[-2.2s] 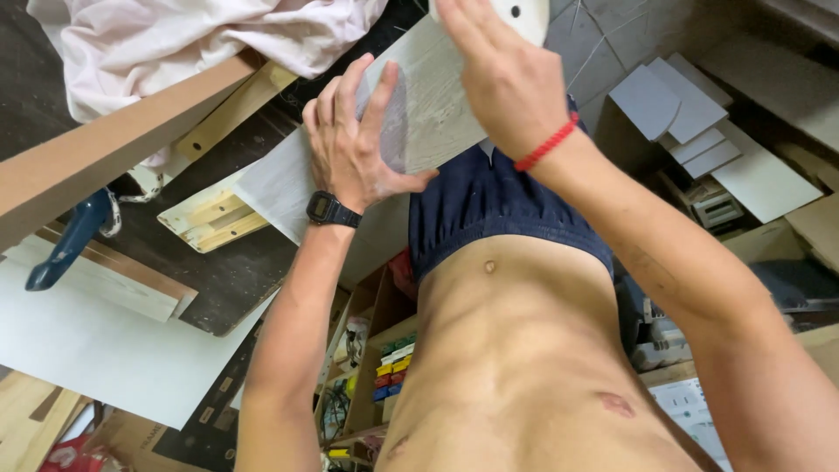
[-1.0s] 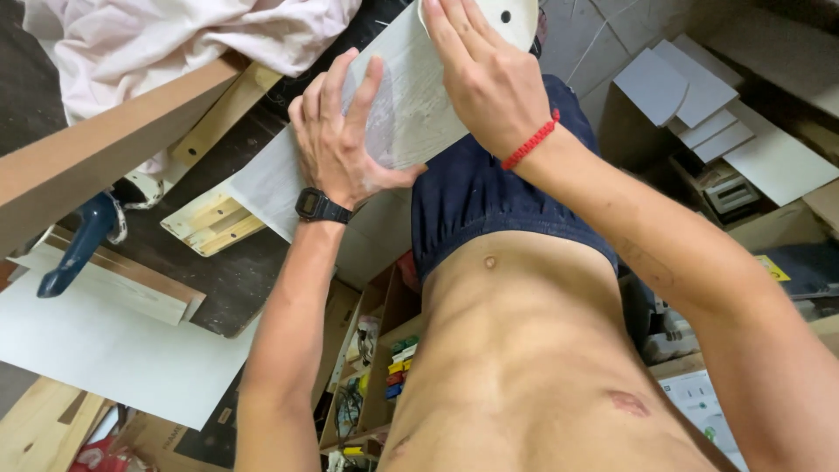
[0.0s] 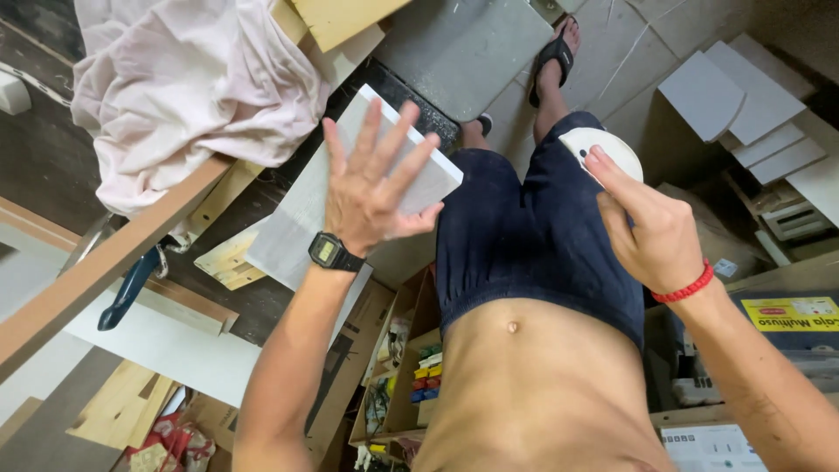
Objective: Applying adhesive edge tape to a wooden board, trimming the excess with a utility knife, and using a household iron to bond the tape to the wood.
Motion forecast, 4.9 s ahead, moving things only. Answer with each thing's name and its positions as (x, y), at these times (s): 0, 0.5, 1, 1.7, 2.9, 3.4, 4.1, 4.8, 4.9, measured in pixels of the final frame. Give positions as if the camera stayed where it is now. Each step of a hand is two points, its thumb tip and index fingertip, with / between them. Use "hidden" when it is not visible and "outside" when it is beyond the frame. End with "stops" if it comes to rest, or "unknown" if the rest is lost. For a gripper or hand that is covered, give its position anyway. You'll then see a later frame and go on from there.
light grey laminated board: (343, 207) (349, 189) (334, 220) (344, 211) (304, 274) (312, 269) (316, 270) (310, 272) (307, 274)
round sanding disc: (602, 160) (569, 142) (568, 102) (541, 210) (541, 238) (422, 254) (438, 255) (438, 244) (428, 253)
left hand: (452, 208)/(433, 135) (396, 142)/(353, 91) (385, 118)/(372, 92) (340, 193)/(314, 183) (348, 266)/(306, 280) (358, 259)/(325, 258) (355, 260)/(324, 259) stops
right hand: (608, 193)/(590, 164) (584, 180)/(561, 151) (609, 94)/(588, 62) (541, 211)/(547, 174) (545, 243)/(552, 215) (417, 280)/(371, 273) (439, 280)/(393, 271) (456, 264)/(398, 254) (430, 267)/(378, 261)

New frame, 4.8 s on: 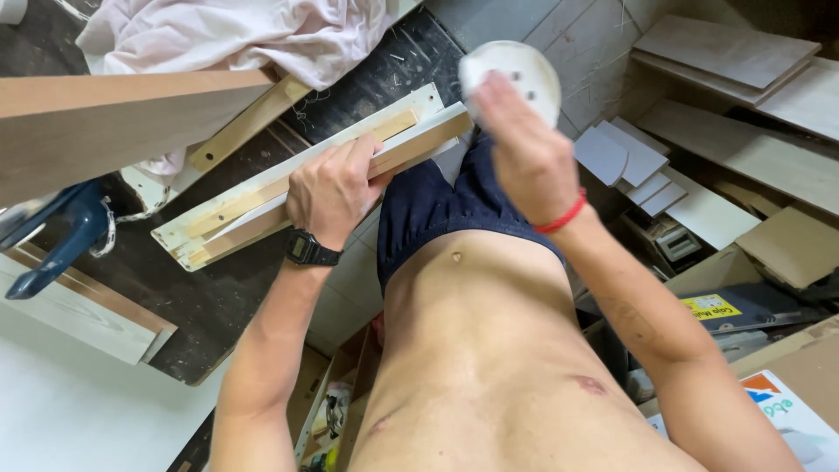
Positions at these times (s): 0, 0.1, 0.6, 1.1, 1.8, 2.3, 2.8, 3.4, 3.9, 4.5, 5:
round sanding disc: (511, 89) (499, 103) (498, 106) (502, 117) (521, 91) (481, 80) (490, 64) (443, 120) (505, 93) (470, 94) (663, 2)
left hand: (392, 167)/(370, 155) (395, 163)/(369, 155) (414, 166)/(366, 159) (410, 161)/(370, 159) (421, 172)/(372, 156) (398, 150)/(377, 151) (377, 158)/(374, 153) (380, 141)/(380, 147) (388, 173)/(369, 155) (389, 168)/(372, 148) (395, 161)/(375, 147)
right hand: (514, 125)/(479, 94) (489, 134)/(457, 106) (484, 143)/(457, 108) (497, 159)/(463, 122) (515, 140)/(487, 113) (484, 125)/(458, 113) (509, 106)/(491, 99) (481, 154)/(439, 144) (549, 135)/(499, 123) (493, 148)/(457, 117) (643, 7)/outside

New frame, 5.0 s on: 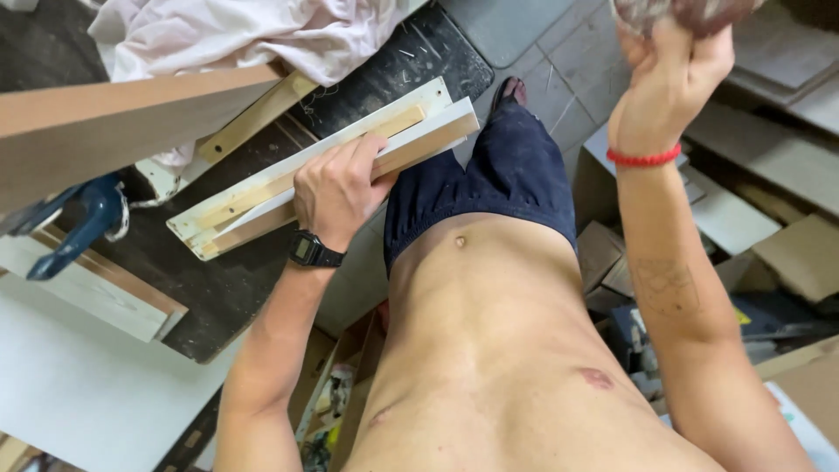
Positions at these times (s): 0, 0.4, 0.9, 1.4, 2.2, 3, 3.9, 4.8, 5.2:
light grey laminated board: (343, 177) (330, 185) (295, 211) (299, 214) (311, 189) (234, 278) (287, 258) (247, 281) (247, 281)
round sanding disc: (684, 13) outside stops
left hand: (399, 164)/(379, 151) (430, 131)/(481, 95) (451, 170)/(448, 152) (256, 241)/(237, 232) (207, 244)/(228, 198) (134, 425)/(117, 355) (238, 422)/(170, 387) (203, 325)/(163, 328) (378, 275)/(394, 258)
right hand: (664, 15)/outside outside (447, 129)/(422, 99) (460, 114)/(424, 89) (491, 80)/(455, 69) (402, 123)/(385, 118) (377, 132)/(385, 117) (580, 188)/(594, 200) outside

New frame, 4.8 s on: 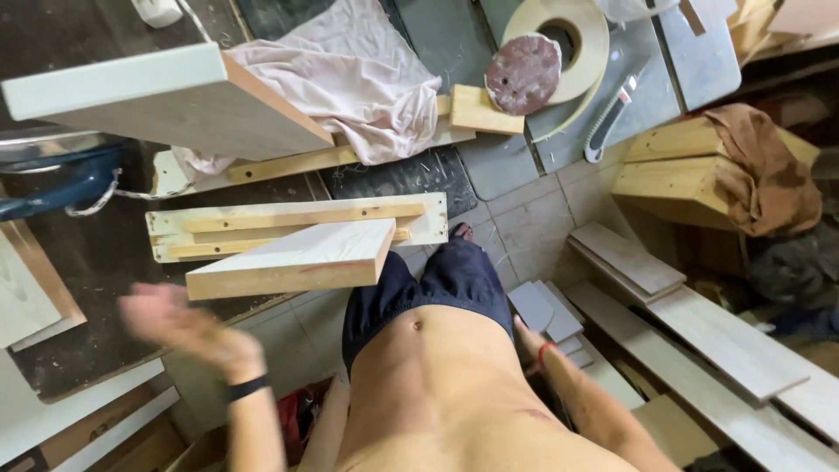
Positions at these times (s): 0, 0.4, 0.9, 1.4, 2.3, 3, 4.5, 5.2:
pale pink cloth: (354, 85) (354, 85) (368, 102) outside (385, 3) stops
short white edge tape strip: hidden hidden hidden hidden (248, 81) (247, 52) (274, 342) (309, 338)
left hand: (180, 310)/(131, 301) (324, 341)/(339, 332) (297, 347)/(299, 333) (294, 355)/(297, 356) (375, 368)/(374, 366) (311, 327)/(311, 324) (238, 273)/(225, 246) (299, 312)/(296, 268)
right hand: (514, 313)/(520, 330) (530, 153)/(518, 155) (394, 66)/(391, 73) outside (285, 88)/(268, 71) (262, 63)/(259, 53) (299, 367)/(308, 323) (332, 344)/(349, 315)

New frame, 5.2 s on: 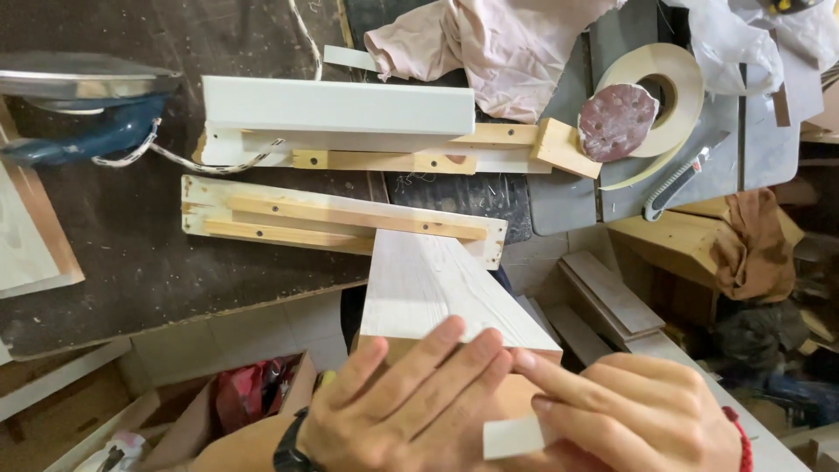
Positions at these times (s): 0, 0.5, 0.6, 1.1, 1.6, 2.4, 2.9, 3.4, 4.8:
pale pink cloth: (505, 46) (505, 46) (505, 46) (505, 46) (505, 46) (505, 46) outside hidden outside
short white edge tape strip: (522, 435) (522, 380) (469, 378) (449, 370) (454, 369) (461, 364) (461, 364) (461, 364) hidden
left hand: (494, 394)/(512, 353) (377, 370)/(356, 309) (370, 374)/(356, 312) (360, 380)/(364, 322) (360, 367)/(359, 316) (302, 363)/(294, 316) (317, 339)/(320, 308) outside outside/(233, 398)
right hand: (536, 441)/(546, 406) (514, 387)/(536, 349) (470, 384)/(485, 357) (506, 404)/(518, 326) (547, 394)/(565, 353) (570, 64)/(593, 46) outside unknown

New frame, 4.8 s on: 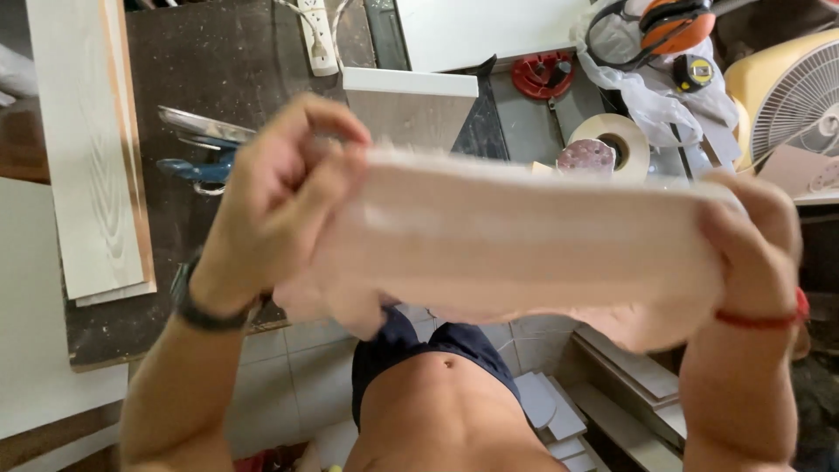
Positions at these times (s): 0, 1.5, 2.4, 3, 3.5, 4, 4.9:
pale pink cloth: (518, 243) (511, 152) (462, 195) (447, 182) (450, 175) (249, 192) (342, 180)
left hand: (353, 161)/(365, 148) (486, 242)/(488, 215) (416, 224)/(429, 214) (409, 240)/(428, 216) (412, 240)/(426, 219) (417, 238)/(433, 217) (225, 155)/(219, 158)
right hand: (699, 214)/(726, 241) (490, 237)/(496, 225) (546, 238)/(537, 236) (545, 251)/(535, 236) (548, 260)/(537, 239) (573, 265)/(560, 244) (524, 238)/(531, 233)

